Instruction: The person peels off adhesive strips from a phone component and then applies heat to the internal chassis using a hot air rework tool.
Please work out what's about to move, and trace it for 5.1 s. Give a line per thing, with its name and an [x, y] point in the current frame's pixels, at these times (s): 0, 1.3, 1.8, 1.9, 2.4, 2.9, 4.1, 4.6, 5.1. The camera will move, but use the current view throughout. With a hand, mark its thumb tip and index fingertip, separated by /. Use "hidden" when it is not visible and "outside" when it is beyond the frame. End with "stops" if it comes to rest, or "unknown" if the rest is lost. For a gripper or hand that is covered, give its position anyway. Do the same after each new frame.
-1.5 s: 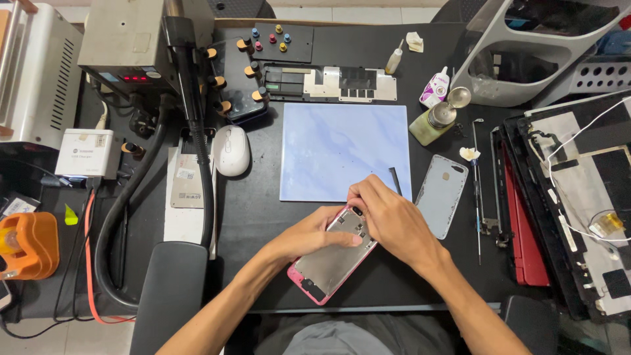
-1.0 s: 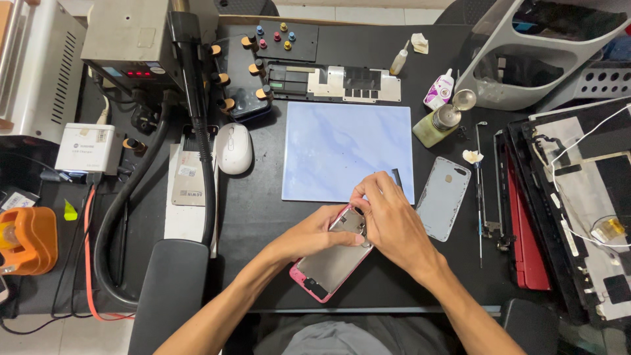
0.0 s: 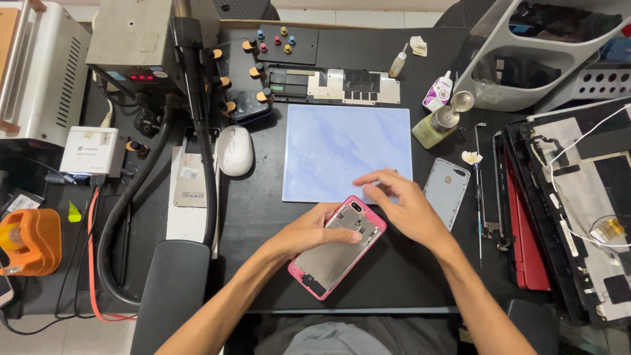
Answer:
pink phone chassis with exposed metal plate: [337, 248] [316, 180] [317, 181] [319, 182] [321, 184] stops
left hand: [359, 240]/[361, 227] [313, 176]/[313, 159] [314, 179]/[316, 162] [316, 179]/[316, 161] [319, 181]/[318, 164] [323, 184]/[323, 168] [322, 184]/[322, 170] [321, 183]/[320, 168] [320, 182]/[318, 166]
right hand: [365, 188]/[356, 182] [359, 194]/[352, 197] [358, 192]/[352, 196] [358, 196]/[348, 190] [358, 191]/[353, 196] [357, 187]/[357, 202] [356, 189]/[359, 204] [367, 184]/[366, 179] [355, 197]/[344, 185]

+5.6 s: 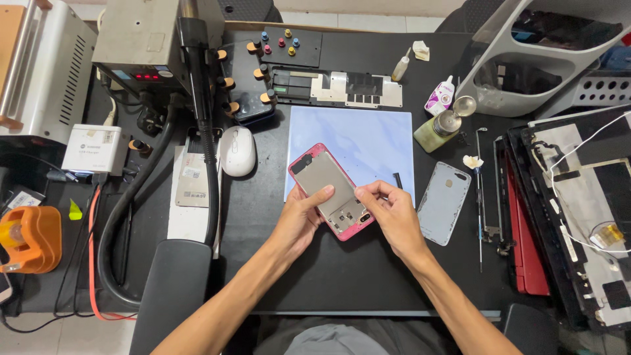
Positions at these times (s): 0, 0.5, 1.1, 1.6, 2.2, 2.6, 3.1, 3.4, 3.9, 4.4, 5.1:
pink phone chassis with exposed metal plate: [331, 191] [333, 193] [330, 191] [332, 194] [330, 193] [333, 193] [332, 193] [333, 195] [338, 199] [334, 197] [341, 201]
left hand: [330, 188]/[328, 173] [331, 189]/[330, 176] [327, 187]/[327, 172] [329, 190]/[327, 175] [328, 188]/[326, 174] [331, 190]/[330, 175] [331, 191]/[330, 177] [332, 192]/[331, 176] [337, 195]/[337, 179] [332, 194]/[333, 178] [339, 199]/[340, 186]
right hand: [360, 193]/[355, 196] [361, 190]/[360, 204] [360, 198]/[353, 194] [361, 194]/[358, 201] [365, 192]/[352, 197] [353, 205]/[351, 195] [364, 197]/[352, 196] [360, 197]/[351, 198] [360, 192]/[361, 208] [362, 204]/[355, 201] [361, 196]/[362, 210]

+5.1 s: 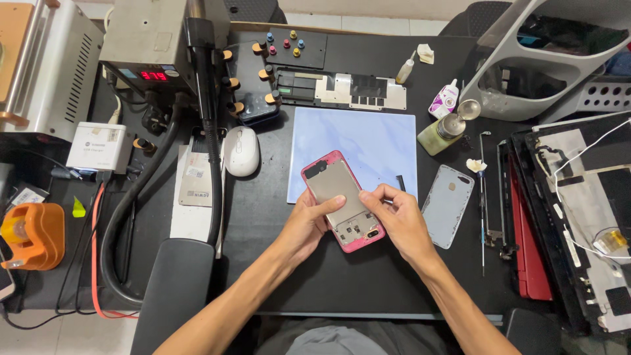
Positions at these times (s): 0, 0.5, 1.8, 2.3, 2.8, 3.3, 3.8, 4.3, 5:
pink phone chassis with exposed metal plate: [343, 201] [335, 196] [343, 204] [349, 212] [348, 209] [353, 214] [347, 212] [356, 218] [352, 216]
left hand: [341, 198]/[343, 185] [334, 193]/[336, 180] [342, 200]/[345, 184] [344, 201]/[347, 193] [342, 199]/[345, 190] [349, 204]/[352, 196] [342, 202]/[345, 192] [352, 207]/[354, 200] [347, 207]/[351, 200]
right hand: [363, 196]/[365, 210] [362, 205]/[355, 201] [366, 205]/[354, 193] [366, 200]/[358, 202] [370, 203]/[357, 197] [368, 195]/[368, 208] [369, 206]/[358, 201] [370, 197]/[372, 213] [367, 201]/[365, 212]

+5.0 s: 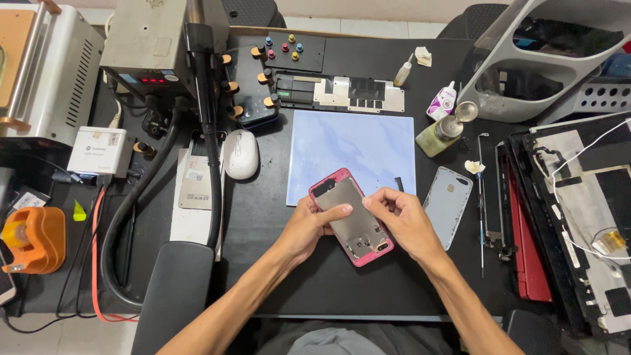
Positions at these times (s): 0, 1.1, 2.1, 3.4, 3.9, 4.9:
right hand: [367, 202]/[365, 213] [369, 201]/[362, 199] [370, 197]/[374, 195] [379, 192]/[373, 199] [394, 187]/[402, 194] [371, 200]/[358, 187]

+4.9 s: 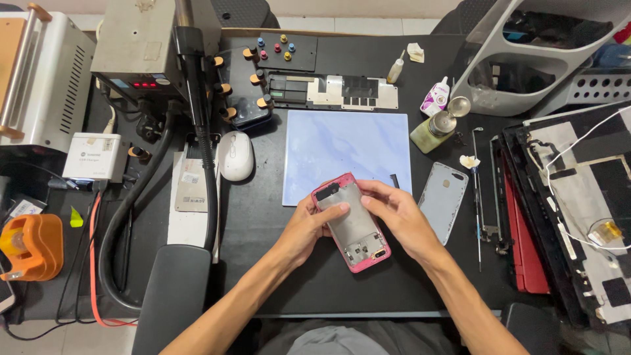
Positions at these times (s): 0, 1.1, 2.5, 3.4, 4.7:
pink phone chassis with exposed metal plate: [351, 223] [354, 226] [358, 228] [358, 227] [363, 235]
left hand: [345, 206]/[349, 194] [347, 207]/[351, 199] [350, 209]/[354, 199] [349, 210]/[355, 198] [357, 218]/[358, 179]

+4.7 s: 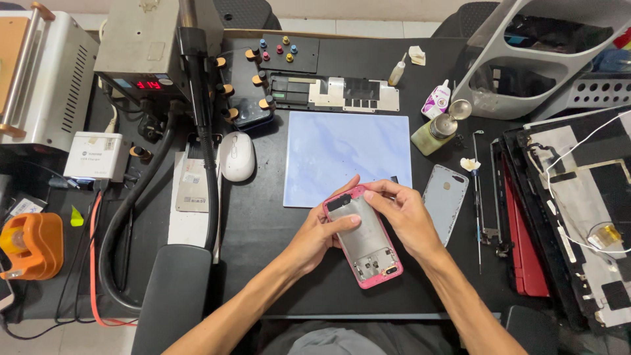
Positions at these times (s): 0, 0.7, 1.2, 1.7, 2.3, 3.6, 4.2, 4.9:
pink phone chassis with exposed metal plate: [363, 236] [360, 235] [366, 243] [364, 244] [360, 238] [361, 243] [360, 247] [343, 234]
left hand: [357, 219]/[357, 180] [353, 216]/[353, 177] [358, 223]/[360, 186] [359, 224]/[363, 186] [355, 219]/[359, 197] [357, 221]/[362, 201] [359, 226]/[362, 203] [352, 215]/[351, 197]
right hand: [368, 195]/[359, 192] [370, 200]/[358, 189] [368, 191]/[364, 202] [377, 184]/[367, 191] [389, 185]/[387, 177] [377, 188]/[359, 190] [372, 197]/[362, 196] [382, 184]/[367, 189]

